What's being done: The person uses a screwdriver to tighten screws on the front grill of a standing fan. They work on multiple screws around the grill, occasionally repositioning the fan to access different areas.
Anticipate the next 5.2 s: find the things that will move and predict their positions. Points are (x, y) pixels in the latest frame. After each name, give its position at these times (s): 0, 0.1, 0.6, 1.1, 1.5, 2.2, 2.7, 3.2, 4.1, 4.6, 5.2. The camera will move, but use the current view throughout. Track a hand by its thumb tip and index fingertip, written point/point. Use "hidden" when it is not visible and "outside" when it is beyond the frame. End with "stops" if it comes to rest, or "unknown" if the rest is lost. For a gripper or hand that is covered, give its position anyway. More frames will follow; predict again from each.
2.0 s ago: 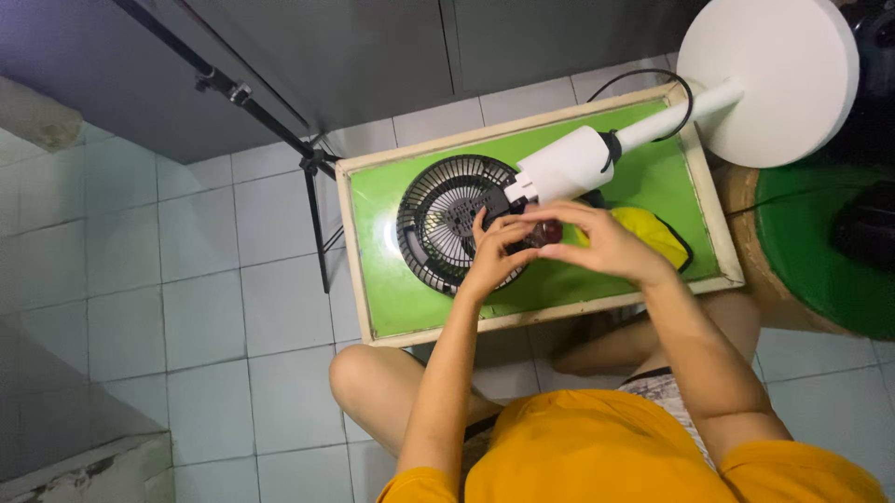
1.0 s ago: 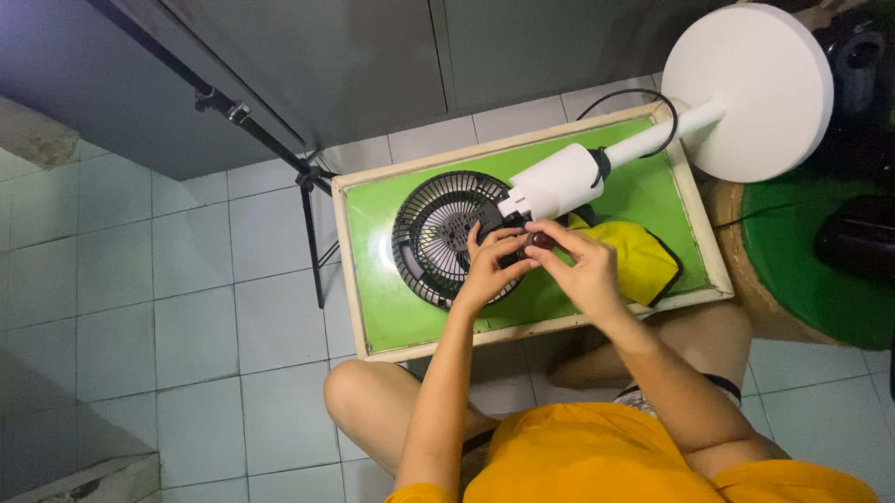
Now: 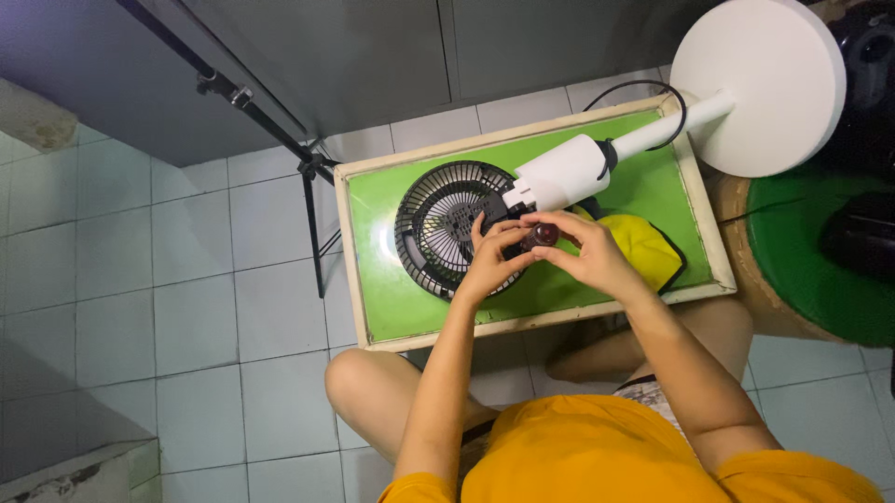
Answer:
screwdriver with red and black handle: (541, 236) (543, 236) (540, 230) (539, 220) (538, 215) (561, 213) (572, 198) (564, 194) (568, 206) (561, 212) (561, 214)
left hand: (536, 259)/(532, 234) (536, 259)/(532, 236) (534, 258)/(532, 231) (535, 260)/(529, 237) (532, 257)/(528, 235) (535, 258)/(530, 231) (532, 254)/(528, 238) (534, 252)/(533, 230) (501, 243)/(525, 216) (524, 244)/(511, 213) (524, 246)/(511, 213)
right hand: (538, 251)/(530, 218) (536, 251)/(535, 219) (528, 253)/(534, 210) (545, 260)/(526, 224) (531, 243)/(532, 209) (532, 237)/(523, 225) (528, 235)/(531, 211) (531, 236)/(542, 206) (546, 245)/(547, 212) (539, 249)/(547, 218) (540, 250)/(549, 219)

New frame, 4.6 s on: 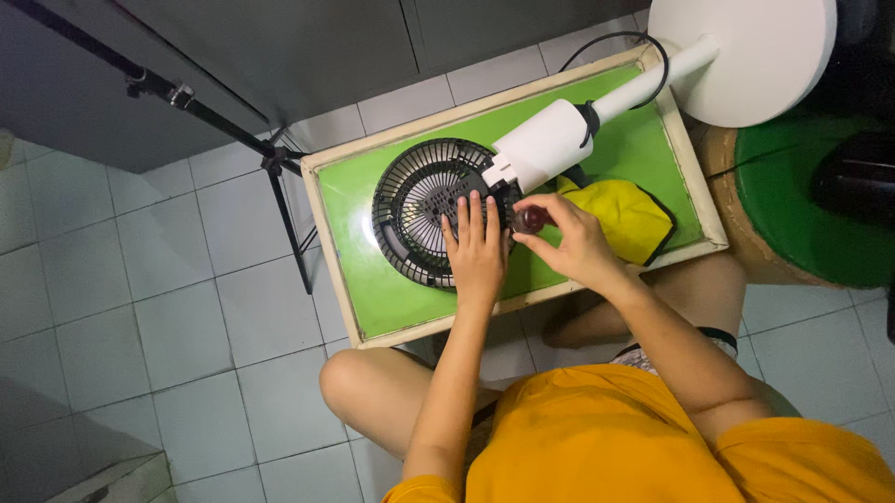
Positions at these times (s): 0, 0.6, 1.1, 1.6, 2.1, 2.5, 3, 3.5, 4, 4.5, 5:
white standing fan with black grill: (534, 148) (536, 149) (537, 151) (534, 152) (536, 149) (538, 148) (538, 142) (537, 141) (551, 111) stops
screwdriver with red and black handle: (527, 219) (528, 221) (560, 209) (621, 211) (621, 196) (628, 190) stops
left hand: (506, 229)/(488, 199) (507, 231)/(489, 199) (510, 235)/(489, 201) (469, 228)/(439, 199) (439, 221)/(392, 195) (420, 211)/(374, 195) (433, 218)/(377, 197) (431, 216)/(377, 196) (453, 212)/(398, 199) (479, 224)/(414, 218) (494, 217)/(435, 192)
right hand: (520, 237)/(524, 203) (521, 237)/(527, 204) (561, 218)/(569, 179) (629, 169)/(650, 159) (615, 179)/(663, 153) (542, 172)/(564, 168) (564, 132)/(549, 135) (561, 124)/(543, 120) (571, 87)/(550, 91) (577, 98)/(554, 107) (557, 142)/(591, 126)

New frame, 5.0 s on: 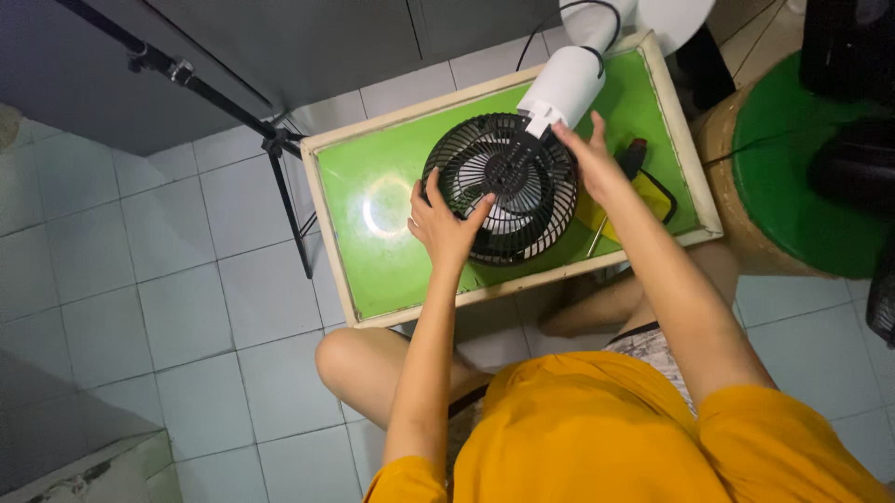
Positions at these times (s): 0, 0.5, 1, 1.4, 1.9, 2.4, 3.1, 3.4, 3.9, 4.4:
screwdriver with red and black handle: (629, 168) (629, 168) (629, 168) (629, 168) (629, 168) (623, 186) (696, 190) (763, 219) (800, 232) (802, 240)
small metal screw: hidden hidden hidden hidden hidden hidden (532, 259) (572, 279) (589, 284) (592, 278)
left hand: (492, 199)/(433, 172) (496, 202)/(443, 174) (417, 222)/(405, 216) (461, 279)/(456, 270) (474, 273)/(473, 267) (456, 268)/(450, 265) (518, 261)/(515, 254) (558, 281)/(557, 273) (575, 289)/(574, 278) (587, 288)/(582, 278)
right hand: (557, 125)/(593, 112) (551, 152)/(580, 123) (595, 174)/(599, 162) (599, 194)/(604, 184) (614, 202)/(619, 192) (626, 172)/(642, 165) (707, 160)/(710, 153) (798, 211)/(772, 185) (821, 233)/(807, 194) (834, 239)/(817, 204)

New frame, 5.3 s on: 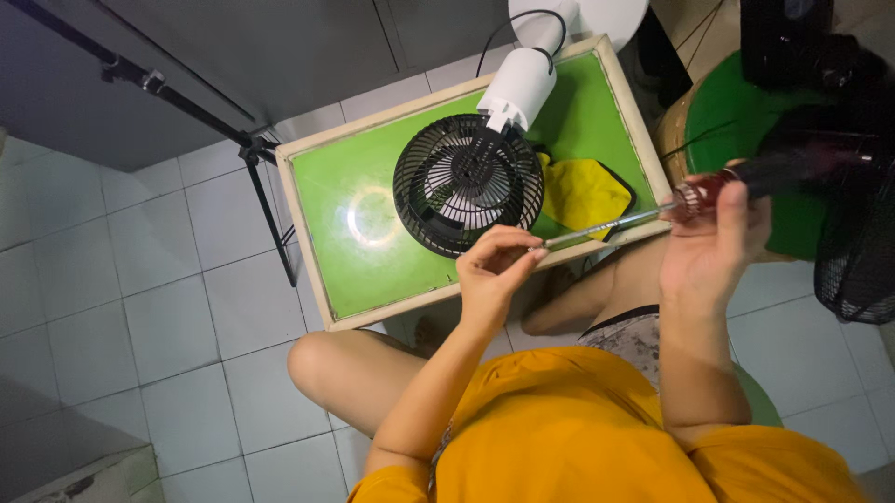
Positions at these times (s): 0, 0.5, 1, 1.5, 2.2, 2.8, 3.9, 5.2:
screwdriver with red and black handle: (703, 193) (628, 210) (629, 210) (589, 228) (524, 245) (503, 235) (518, 253) (513, 253)
small metal screw: (541, 247) (523, 241) (516, 244) (507, 251) (484, 242) hidden hidden hidden
left hand: (537, 256)/(533, 246) (503, 244)/(500, 226) (461, 224)/(402, 201) (457, 235)/(399, 200) (457, 236)/(398, 200) (456, 234)/(399, 199) (500, 264)/(505, 255) (501, 262)/(502, 255)
right hand: (738, 192)/(737, 172) (652, 197)/(640, 198) (653, 200)/(660, 194) (596, 234)/(624, 215) (514, 258)/(541, 230) (496, 249)/(512, 218) (508, 269)/(518, 235) (503, 267)/(527, 237)

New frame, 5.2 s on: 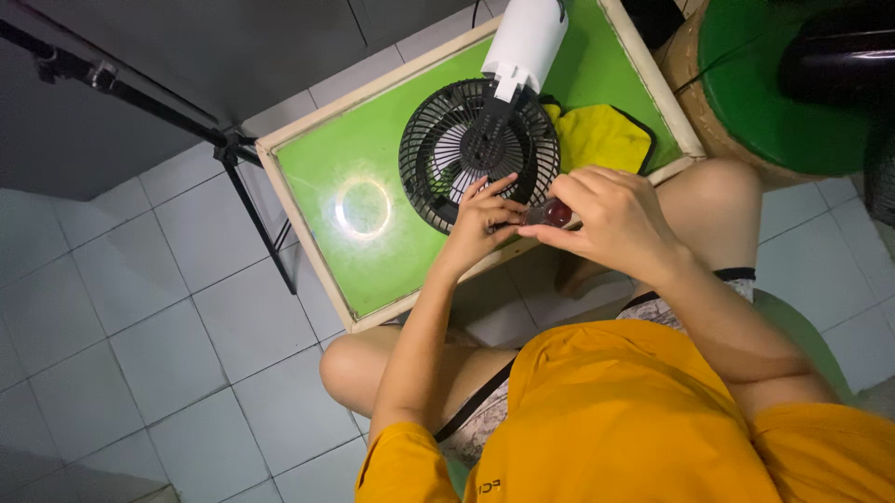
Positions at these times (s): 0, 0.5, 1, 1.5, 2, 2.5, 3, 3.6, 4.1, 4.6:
right hand: (533, 232)/(553, 196) (531, 240)/(544, 193) (541, 236)/(543, 184) (556, 226)/(543, 176) (549, 227)/(534, 186) (552, 227)/(535, 187) (553, 227)/(544, 191) (542, 230)/(549, 194) (535, 230)/(555, 187) (537, 243)/(544, 184)

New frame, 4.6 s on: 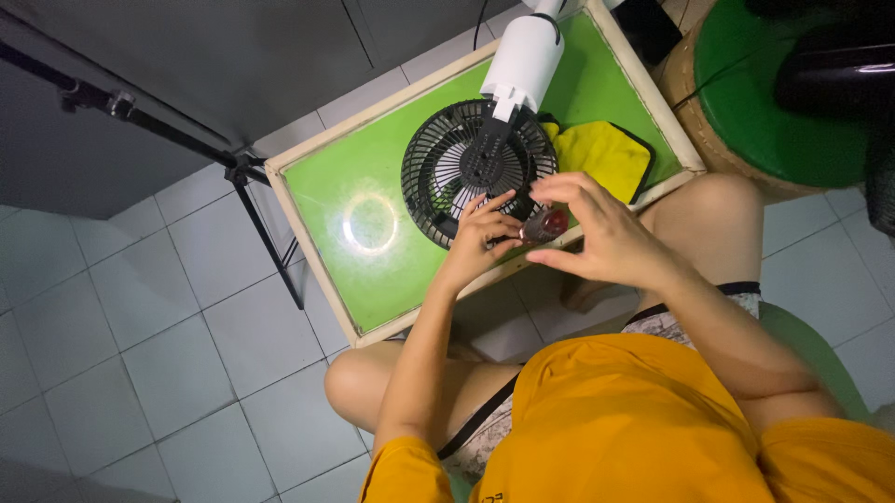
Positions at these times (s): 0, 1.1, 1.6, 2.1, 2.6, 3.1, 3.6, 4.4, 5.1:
white standing fan with black grill: (519, 68) (520, 67) (518, 68) (520, 71) (520, 68) (522, 66) (519, 65) (535, 57) (504, 50)
screwdriver with red and black handle: (537, 228) (535, 234) (536, 233) (539, 235) (538, 229) (534, 227) (542, 228) (582, 204) (636, 160)
left hand: (518, 246)/(519, 238) (520, 246)/(521, 238) (519, 246)/(520, 239) (519, 249)/(521, 242) (517, 247)/(519, 242) (519, 243)/(518, 235) (512, 244)/(519, 236) (527, 253)/(524, 179) (609, 199)/(599, 152)
right hand: (535, 254)/(541, 196) (551, 252)/(533, 215) (554, 250)/(536, 214) (545, 254)/(544, 218) (545, 250)/(542, 211) (538, 246)/(535, 205) (543, 248)/(544, 213) (577, 224)/(588, 189) (633, 180)/(638, 145)

